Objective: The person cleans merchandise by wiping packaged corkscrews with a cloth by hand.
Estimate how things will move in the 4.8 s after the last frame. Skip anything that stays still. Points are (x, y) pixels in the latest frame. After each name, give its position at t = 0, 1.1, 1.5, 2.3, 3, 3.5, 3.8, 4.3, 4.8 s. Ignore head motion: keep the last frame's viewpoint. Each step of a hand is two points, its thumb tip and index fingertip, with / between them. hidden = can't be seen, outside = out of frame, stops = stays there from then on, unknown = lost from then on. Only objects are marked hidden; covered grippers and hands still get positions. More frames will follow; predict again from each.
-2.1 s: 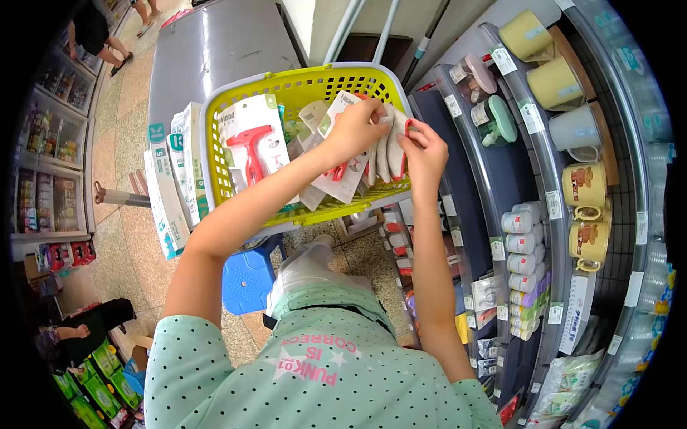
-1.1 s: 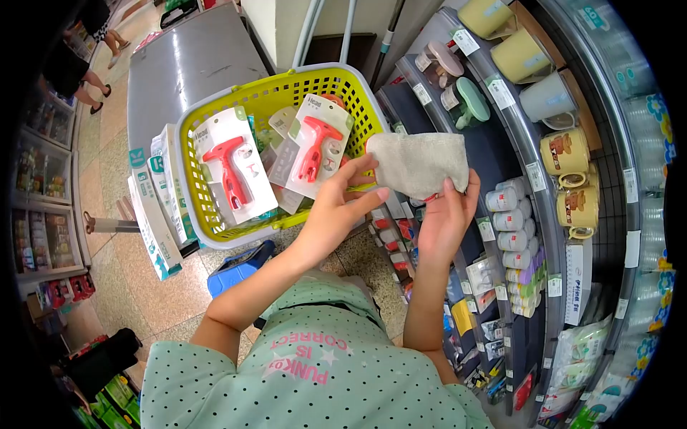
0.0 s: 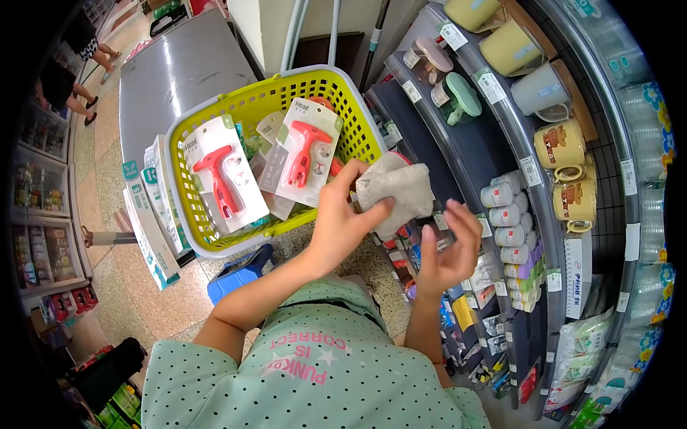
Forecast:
gray cloth with red trim: (395, 192) (418, 225) (410, 243) (392, 239) (404, 241) (437, 239) (432, 221) (390, 165) (385, 181)
packaged red corkscrew: (303, 151) (303, 151) (303, 151) (303, 151) (306, 142) (367, 167) stops
left hand: (390, 204)/(381, 182) (371, 232)/(410, 199) (372, 241)/(398, 225) (275, 174)/(262, 164) (273, 156)/(272, 152) (325, 177)/(327, 174) (328, 181)/(327, 178) (364, 215)/(365, 179) (366, 209)/(357, 169)
right hand: (425, 225)/(445, 210) (423, 231)/(415, 227) (395, 244)/(429, 205) (398, 242)/(400, 239) (415, 245)/(412, 233) (435, 244)/(450, 226) (428, 227)/(441, 206) (395, 175)/(390, 156) (393, 192)/(380, 174)

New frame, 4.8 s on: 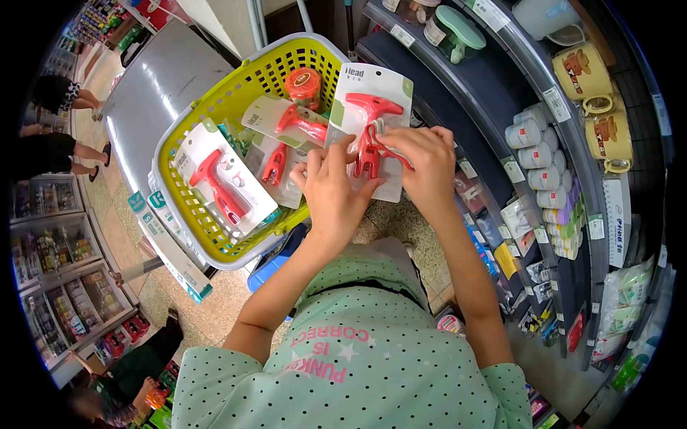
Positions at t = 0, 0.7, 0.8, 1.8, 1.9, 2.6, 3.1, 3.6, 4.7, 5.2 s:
gray cloth with red trim: (391, 145) (397, 148) (398, 150) (571, 280) (581, 296) outside outside outside outside (557, 421)
packaged red corkscrew: (369, 131) (366, 131) (367, 131) (593, 218) (609, 241) (614, 371) (589, 415) outside (567, 421) (571, 411)
left hand: (377, 180)/(353, 139) (323, 163)/(311, 147) (327, 167)/(330, 154) (518, 250)/(538, 221) (539, 265)/(562, 237) (589, 372)/(606, 349) (559, 416)/(579, 404) outside/(546, 428) (541, 413)/(555, 412) (540, 403)/(558, 406)
right hand: (404, 155)/(383, 138) (409, 159)/(392, 140) (408, 161)/(392, 141) (556, 280)/(586, 279) (567, 297)/(592, 297) (548, 420)/outside outside outside outside (549, 420)/(564, 422)

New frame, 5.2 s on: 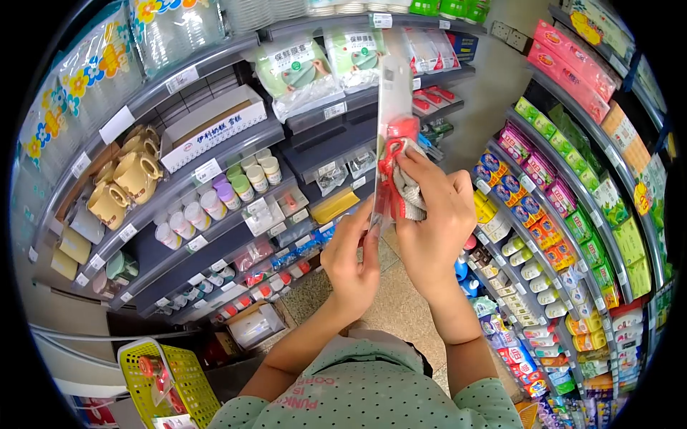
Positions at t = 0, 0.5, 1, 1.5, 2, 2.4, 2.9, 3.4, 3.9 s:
gray cloth with red trim: (407, 180) (364, 222) (219, 250) (152, 328) (162, 364) (165, 366) (143, 356) (152, 378) (149, 357)
packaged red corkscrew: (393, 148) (359, 170) (197, 242) (135, 322) (157, 365) (162, 369) (152, 375) stops
left hand: (370, 231)/(368, 197) (333, 232)/(324, 204) (194, 296)/(173, 279) (149, 364)/(135, 359) (162, 394)/(158, 389) (168, 396)/(163, 394) (174, 389)/(161, 393) stops
right hand: (405, 201)/(405, 161) (378, 241)/(355, 206) (239, 266)/(206, 246) (159, 328)/(142, 321) (170, 359)/(155, 363) (172, 363)/(159, 367) (154, 355)/(135, 355) (160, 375)/(148, 378) (156, 358)/(142, 359)

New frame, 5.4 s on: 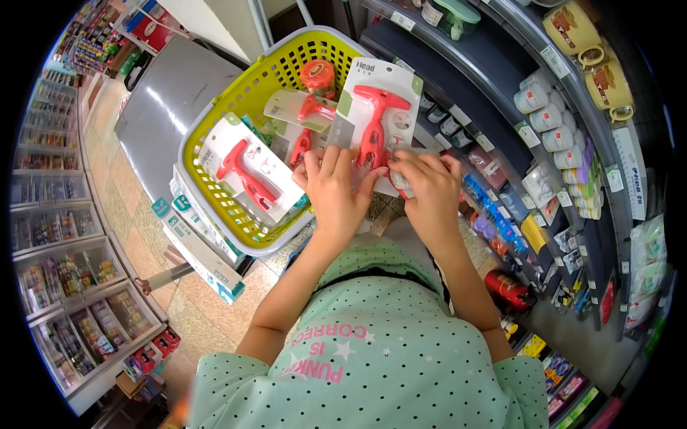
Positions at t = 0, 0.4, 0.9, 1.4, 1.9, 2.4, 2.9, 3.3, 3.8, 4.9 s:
gray cloth with red trim: (411, 173) (406, 196) (394, 200) (440, 187) (411, 133) (447, 136) (416, 116) (430, 143) (459, 128) (445, 135)
packaged red corkscrew: (376, 123) (379, 124) (381, 123) (381, 128) (376, 127) (379, 128) (386, 140) (381, 141) (388, 133) (381, 138)
left hand: (380, 170)/(357, 153) (381, 170)/(357, 157) (375, 170)/(356, 153) (369, 167)/(352, 152) (374, 155)/(358, 138) (370, 159)/(357, 136) (365, 157)/(361, 133) (369, 157)/(363, 135) (379, 148)/(379, 124) (383, 137)/(392, 125)
right hand: (413, 184)/(397, 167) (408, 207)/(390, 192) (395, 209)/(378, 204) (456, 203)/(428, 190) (406, 150)/(394, 128) (456, 150)/(437, 128) (430, 123)/(402, 106) (443, 158)/(418, 142) (472, 142)/(448, 119) (435, 137)/(427, 132)

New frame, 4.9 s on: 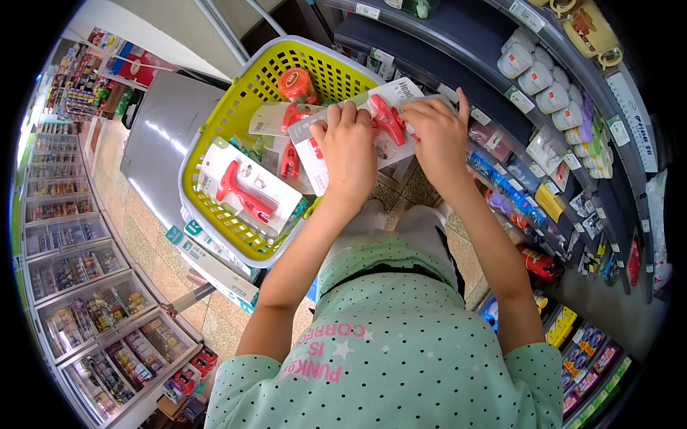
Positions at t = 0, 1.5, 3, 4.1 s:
gray cloth with red trim: (422, 118) (404, 161) (429, 108) (424, 83)
left hand: (360, 133)/(366, 119) (360, 130)/(355, 118) (356, 140)/(347, 135) (355, 142)/(344, 129)
right hand: (413, 122)/(403, 119) (407, 177)/(386, 169) (429, 116)/(413, 100) (439, 90)/(407, 78)

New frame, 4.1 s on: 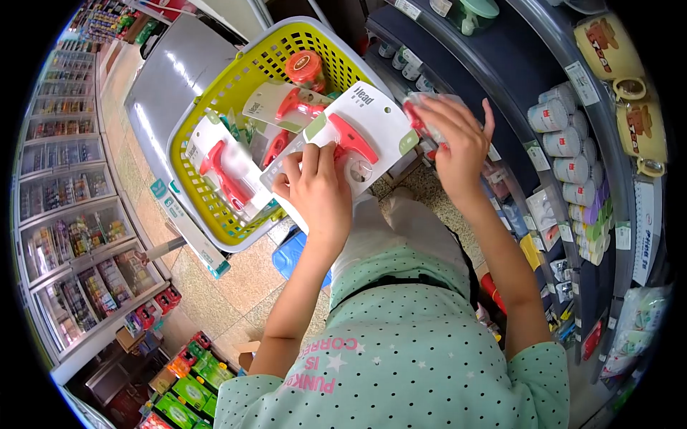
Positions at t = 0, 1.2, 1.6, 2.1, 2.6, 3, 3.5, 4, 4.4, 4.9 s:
gray cloth with red trim: (435, 118) (399, 124) (416, 101) (385, 106) (435, 87) (436, 130) (426, 144) (439, 110) (418, 130) (402, 128)
packaged red corkscrew: (338, 157) (328, 160) (330, 159) (329, 161) (332, 161) (348, 142) (342, 132) (350, 138) (354, 137) (359, 140)
left hand: (339, 161)/(332, 146) (340, 160)/(337, 147) (338, 167)/(335, 147) (338, 173)/(335, 148) (339, 172)/(338, 149) (348, 145)/(363, 129) (369, 163)/(365, 140) (362, 168)/(368, 144) (352, 165)/(365, 145) (353, 170)/(355, 143)
right hand: (449, 130)/(417, 108) (398, 138)/(367, 130) (412, 111)/(392, 101) (388, 119)/(359, 114) (454, 101)/(420, 76) (439, 146)/(410, 126) (416, 165)/(403, 157) (438, 123)/(415, 109) (414, 147)/(391, 141) (407, 144)/(380, 142)

